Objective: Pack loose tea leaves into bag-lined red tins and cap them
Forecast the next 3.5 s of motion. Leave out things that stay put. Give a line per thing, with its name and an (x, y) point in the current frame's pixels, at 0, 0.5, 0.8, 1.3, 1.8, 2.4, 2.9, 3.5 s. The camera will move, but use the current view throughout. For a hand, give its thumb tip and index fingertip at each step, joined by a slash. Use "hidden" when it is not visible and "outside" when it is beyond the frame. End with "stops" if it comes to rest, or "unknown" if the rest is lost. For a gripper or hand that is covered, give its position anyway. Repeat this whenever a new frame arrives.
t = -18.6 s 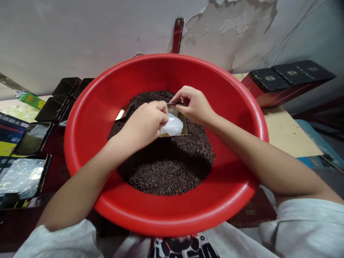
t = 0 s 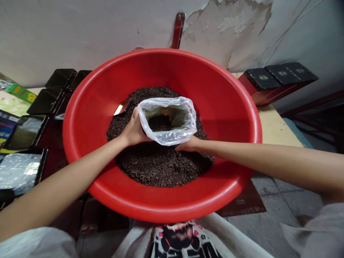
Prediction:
red tin with gold interior: (164, 124) (158, 115) (159, 118) (160, 119) (162, 121) (160, 118) (160, 117) (161, 123)
translucent plastic liner bag: (167, 120) (161, 110) (162, 113) (164, 115) (165, 116) (164, 113) (162, 112) (166, 121)
handful of dark tea leaves: hidden (191, 135) (187, 95) hidden hidden hidden hidden hidden
handful of dark tea leaves: hidden hidden hidden hidden hidden hidden (187, 145) (168, 92)
left hand: (156, 140)/(151, 110) (155, 132)/(145, 111) (155, 134)/(146, 107) unknown
right hand: (173, 148)/(171, 137) (192, 154)/(181, 145) (179, 115)/(174, 109) (165, 112)/(167, 107) (172, 149)/(177, 146) (175, 156)/(165, 142) (184, 153)/(176, 149) (160, 110)/(157, 104)

